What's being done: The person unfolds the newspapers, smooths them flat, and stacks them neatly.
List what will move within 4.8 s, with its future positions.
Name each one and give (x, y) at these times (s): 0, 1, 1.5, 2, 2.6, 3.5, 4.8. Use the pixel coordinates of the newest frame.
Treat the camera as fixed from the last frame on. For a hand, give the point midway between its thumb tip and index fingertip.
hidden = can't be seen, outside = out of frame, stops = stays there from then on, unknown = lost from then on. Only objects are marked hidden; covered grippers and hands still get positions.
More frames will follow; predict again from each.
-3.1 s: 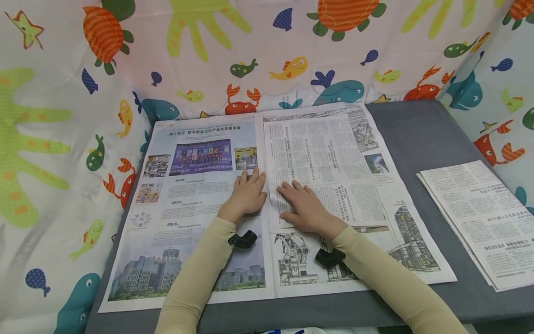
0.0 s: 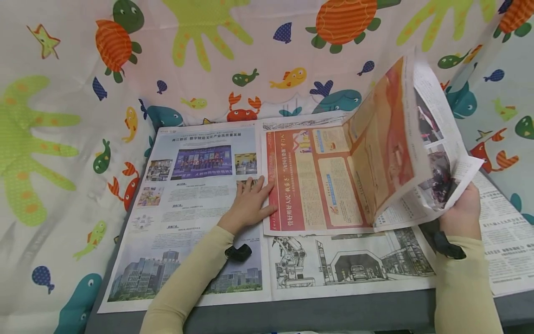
newspaper with orange-red page: hidden (360, 174) (308, 179) (294, 180) (289, 180) (268, 208) (288, 198)
left hand: (277, 193) (269, 200) (229, 202) (226, 194) (248, 193) (271, 243) (323, 234)

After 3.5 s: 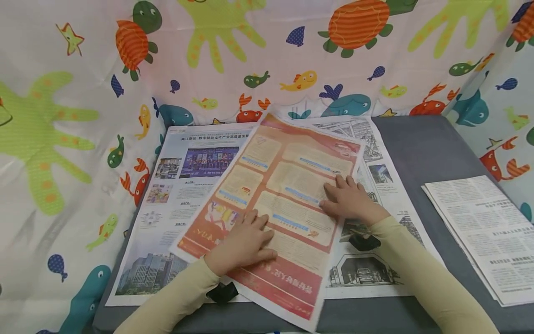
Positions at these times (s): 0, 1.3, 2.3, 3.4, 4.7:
newspaper with orange-red page: (275, 209) (295, 199) (293, 201) (294, 198) (259, 203)
left hand: (278, 243) (330, 236) (364, 241) (288, 186) (148, 221)
right hand: (323, 193) (357, 181) (367, 178) (345, 190) (350, 215)

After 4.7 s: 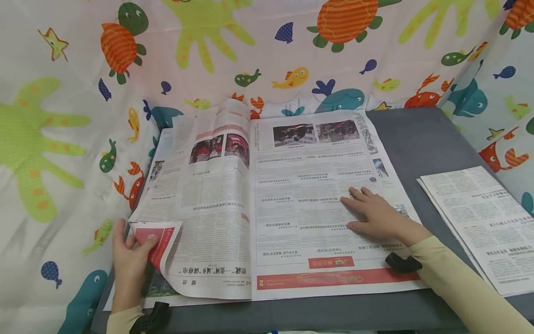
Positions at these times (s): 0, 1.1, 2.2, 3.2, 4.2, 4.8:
newspaper with orange-red page: (255, 202) (273, 200) stops
left hand: (143, 224) (137, 233) (136, 244) (128, 200) (269, 189) (203, 190)
right hand: (345, 211) (367, 210) unknown

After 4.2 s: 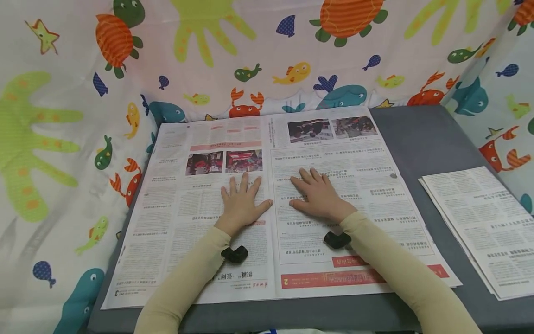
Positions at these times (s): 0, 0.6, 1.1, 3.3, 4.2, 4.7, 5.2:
newspaper with red masthead: (486, 226) (486, 226) (486, 226) (352, 149) (302, 184) stops
left hand: (268, 188) (202, 188) (192, 192) (191, 191) (211, 186) (272, 207) (271, 207)
right hand: (293, 189) (366, 182) (412, 179) (386, 149) (333, 179) (279, 209) (281, 207)

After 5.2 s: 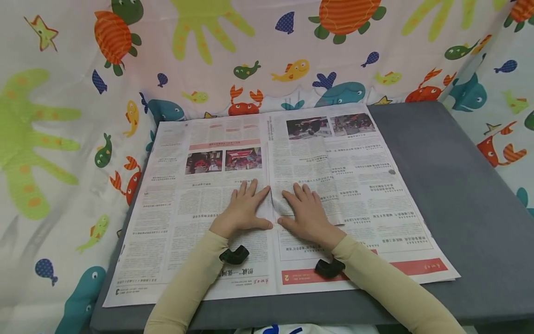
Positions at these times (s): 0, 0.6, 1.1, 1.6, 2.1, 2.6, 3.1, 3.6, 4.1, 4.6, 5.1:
newspaper with red masthead: (305, 180) (310, 178) (336, 178) (340, 178) (337, 180) (340, 180) (328, 178) (292, 178) stops
right hand: (283, 204) (333, 177) (389, 179) (438, 186) (381, 184) (330, 215) (328, 208) (321, 185) (332, 174) (339, 168) (339, 168)

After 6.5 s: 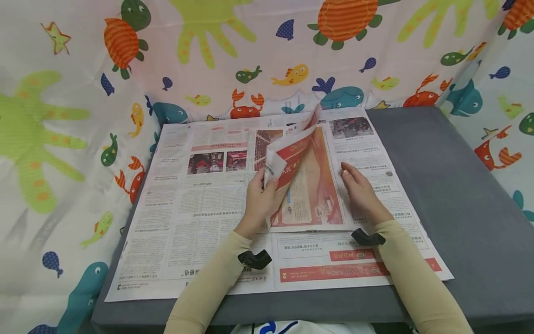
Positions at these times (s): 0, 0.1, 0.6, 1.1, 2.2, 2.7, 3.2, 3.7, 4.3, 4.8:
newspaper with red masthead: (296, 176) (291, 174) (257, 176) (246, 178) (251, 182) (252, 182) (252, 185) (258, 208) (287, 203) (298, 196)
left hand: (277, 171) (266, 169) (202, 175) (167, 199) (254, 178) (272, 189) (272, 189) (277, 206) (305, 209) unknown
right hand: (342, 166) (335, 171) (313, 193) (311, 202) (318, 203) (312, 207) (300, 219) (307, 187) (318, 179) (354, 201)

